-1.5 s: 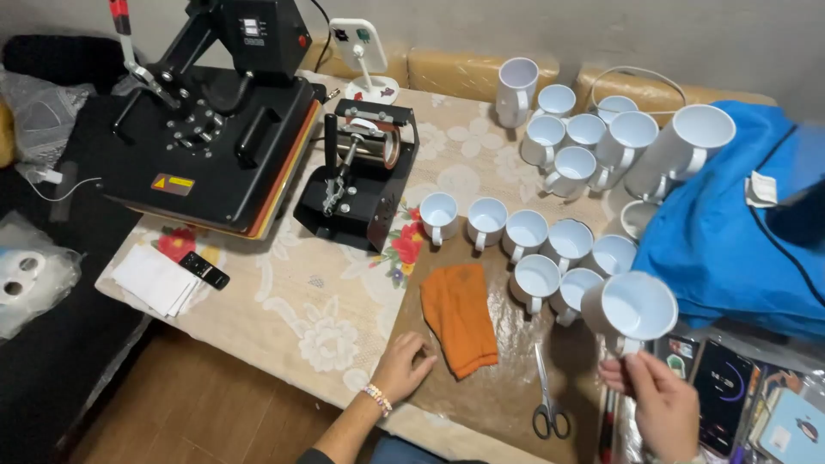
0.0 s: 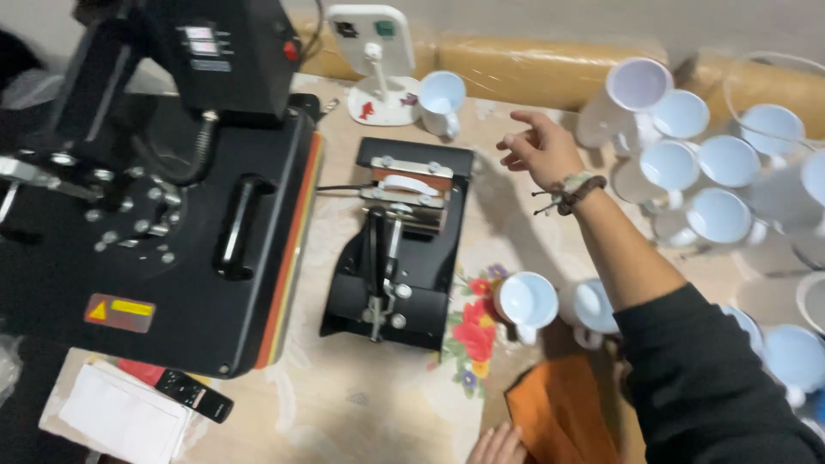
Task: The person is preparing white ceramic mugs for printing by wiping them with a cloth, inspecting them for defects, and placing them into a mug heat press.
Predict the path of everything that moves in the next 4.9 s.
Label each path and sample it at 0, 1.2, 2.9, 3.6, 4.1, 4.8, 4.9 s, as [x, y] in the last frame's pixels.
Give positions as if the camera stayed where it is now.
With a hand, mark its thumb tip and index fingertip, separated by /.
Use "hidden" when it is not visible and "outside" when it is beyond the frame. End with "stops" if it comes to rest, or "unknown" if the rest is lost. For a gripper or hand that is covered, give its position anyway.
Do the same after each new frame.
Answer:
white ceramic mug: hidden [746, 394] [485, 89] stops
white ceramic mug: hidden [702, 388] [492, 368] [571, 293] [542, 104] [530, 95] [530, 97]
left hand: [523, 452]/[523, 448] [687, 416]/[677, 406] [488, 420]/[491, 426] [570, 364]/[551, 354] [484, 414]/[473, 386] [458, 414]/[453, 399] [466, 419]/[455, 399]
right hand: [509, 138]/[512, 117] [722, 426]/[704, 412] [601, 115]/[587, 120] [570, 333]/[558, 341] [542, 125]/[534, 141] [533, 117]/[525, 124] [529, 128]/[538, 127]

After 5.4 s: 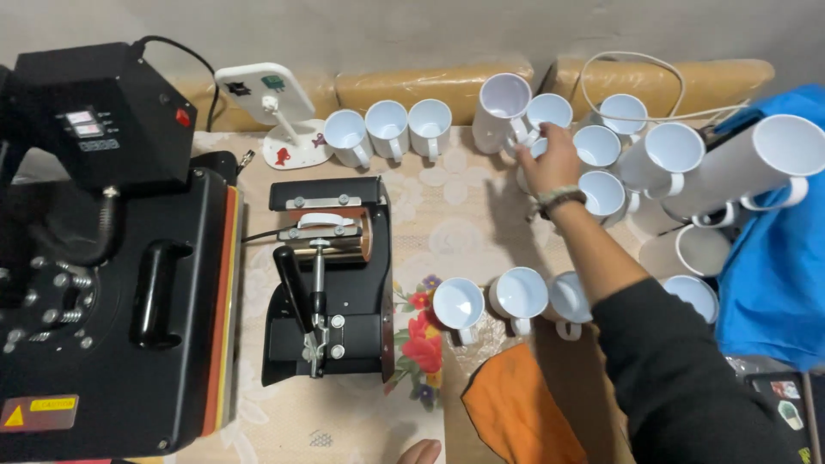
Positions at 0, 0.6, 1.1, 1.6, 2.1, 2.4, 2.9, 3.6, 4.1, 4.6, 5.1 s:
white ceramic mug: [687, 300] [687, 300] [687, 300] [687, 300] [687, 300] [687, 300] [673, 312] [493, 184] [407, 159] [386, 162] [383, 158]
tall lilac-tinted mug stack: [500, 112] [526, 160] [638, 226] [645, 223] stops
right hand: [519, 148]/[539, 129] [551, 177]/[550, 196] [670, 238]/[666, 257] [676, 236]/[672, 254] [679, 240]/[681, 239] [698, 320]/[709, 318] [681, 334]/[667, 336] [529, 196]/[520, 212] [430, 164]/[431, 180] [409, 165]/[413, 182] [403, 173]/[402, 184]

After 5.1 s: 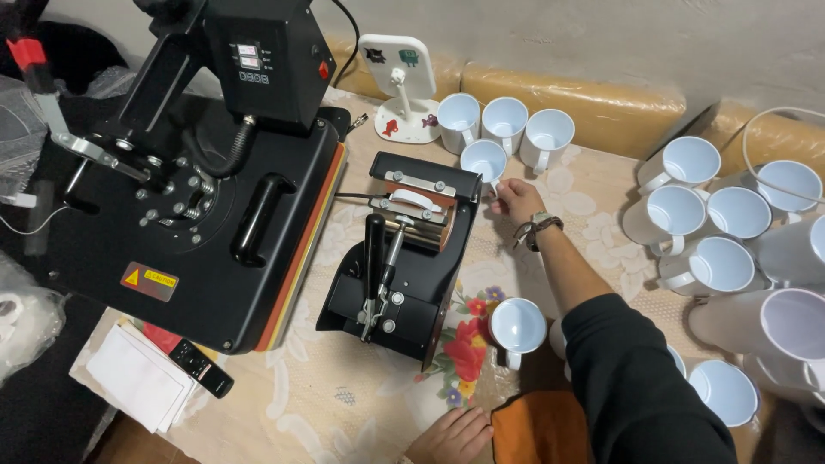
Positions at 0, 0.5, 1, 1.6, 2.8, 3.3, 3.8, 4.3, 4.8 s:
white ceramic mug: [721, 393] [721, 393] [721, 393] [800, 451] [528, 178] [535, 164] [543, 173] stops
white ceramic mug: [561, 339] [561, 339] [561, 339] [561, 339] [561, 339] [561, 339] [561, 339] [594, 336] [584, 329]
left hand: [482, 445]/[492, 430] outside/[489, 428] outside/[489, 421] outside/[493, 423] outside/[494, 422] outside/[493, 421] [487, 430]/[487, 414] [585, 388]/[581, 378] [576, 366]/[570, 361]
right hand: [499, 183]/[493, 194] [683, 261]/[681, 249] [710, 462]/[713, 452] outside [541, 194]/[533, 207] [536, 191]/[554, 188] [671, 435]/[671, 427] [640, 391]/[628, 389] [636, 393]/[622, 383]

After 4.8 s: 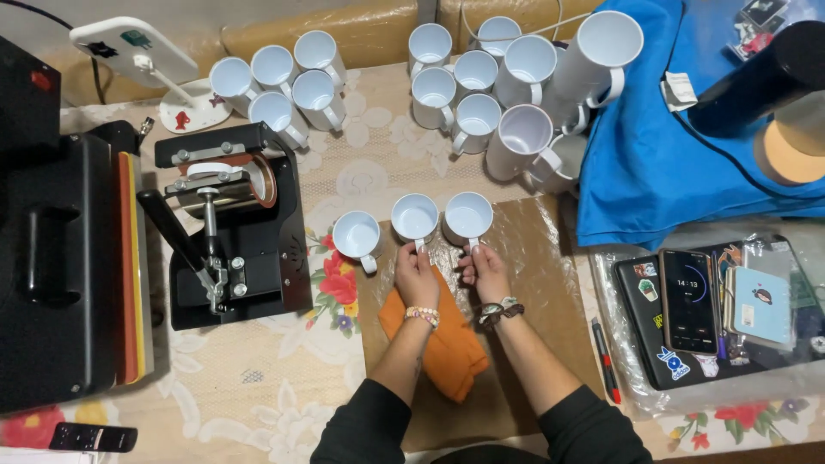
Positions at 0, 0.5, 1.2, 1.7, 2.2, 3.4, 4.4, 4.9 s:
white ceramic mug: [468, 218] [535, 222] [544, 224] stops
white ceramic mug: [414, 218] [478, 223] [494, 225] stops
white ceramic mug: [356, 235] [356, 235] [356, 235] [363, 245] [435, 235] [564, 275] [570, 268] [570, 268]
orange cloth: [442, 340] [442, 340] [442, 340] [423, 342] [427, 388] [408, 365] [400, 448] [470, 348]
left hand: [422, 250]/[418, 249] [482, 257]/[484, 254] [468, 277]/[468, 270] [376, 275]/[369, 268] [442, 266]/[438, 262] [558, 307]/[555, 301] [351, 454]/[338, 400] [394, 375]/[377, 354]
right hand: [477, 248]/[468, 247] [535, 253]/[524, 250] [527, 297]/[536, 284] [426, 326]/[443, 291] [440, 355]/[427, 331] [429, 391]/[433, 348] [426, 452]/[411, 453] [508, 336]/[520, 293]

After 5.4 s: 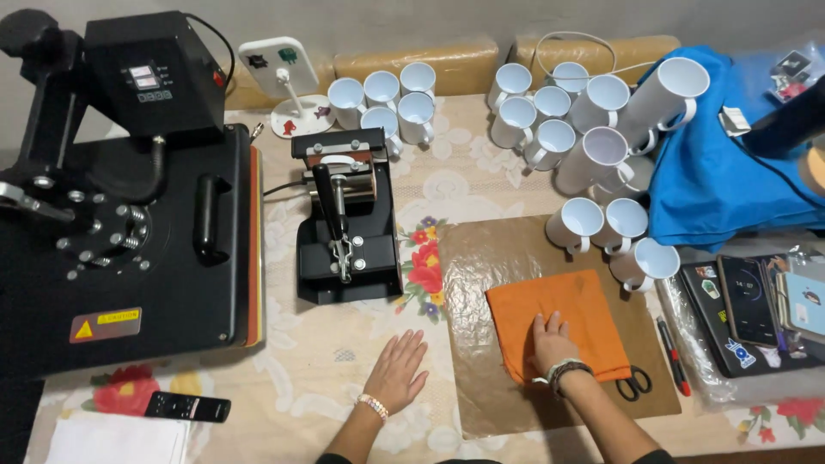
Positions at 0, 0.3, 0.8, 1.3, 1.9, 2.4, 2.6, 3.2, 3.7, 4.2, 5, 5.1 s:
white mug with paper wrap: [672, 88] [672, 88] [672, 88] [663, 86] [691, 96] [556, 270] [555, 285] [592, 305] [622, 321] [608, 351] [603, 430] [597, 433]
left hand: [428, 370]/[427, 340] [423, 366]/[419, 338] [420, 361]/[419, 339] [416, 356]/[417, 337] [411, 363]/[412, 346] [522, 314]/[504, 279] [556, 315]/[545, 268] [586, 339]/[568, 289] [601, 358]/[581, 303] [605, 395]/[557, 318] [535, 408]/[564, 359] [528, 416]/[561, 357]
right hand: [527, 359]/[541, 312] [548, 337]/[543, 311] [596, 195]/[602, 186] [658, 102]/[665, 84] [697, 118]/[711, 110] [575, 263]/[565, 264] [548, 280]/[543, 284] [566, 308]/[553, 310] [603, 338]/[608, 352] [622, 374]/[611, 366] outside/[609, 359] outside/[621, 353]

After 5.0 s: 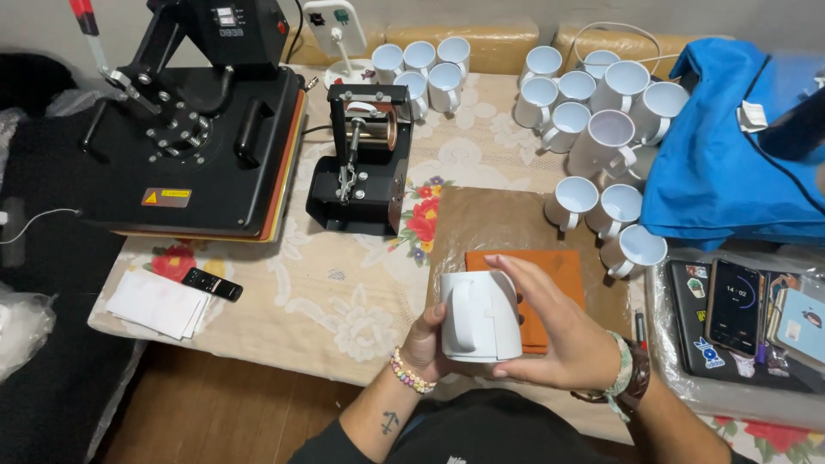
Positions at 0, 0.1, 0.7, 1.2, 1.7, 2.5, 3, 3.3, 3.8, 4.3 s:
white mug with paper wrap: [480, 316] [473, 315] [447, 319] [470, 307] [465, 301] [494, 311] [445, 315] [213, 369] [321, 325] [413, 282]
left hand: [445, 308]/[495, 290] [435, 308]/[491, 286] [424, 300]/[474, 277] [457, 296]/[449, 266] [460, 312]/[424, 266] [516, 350]/[440, 272] [450, 339]/[427, 305] [257, 411]/[281, 386] [332, 345]/[303, 307] [442, 289]/[370, 251]
right hand: [494, 372]/[498, 259] [502, 365]/[509, 257] [543, 364]/[571, 263] [532, 315]/[515, 300] [512, 317]/[509, 306] [547, 333]/[548, 319] [516, 324]/[519, 292] [528, 282]/[527, 260] [502, 290]/[501, 264] [513, 294]/[548, 260]

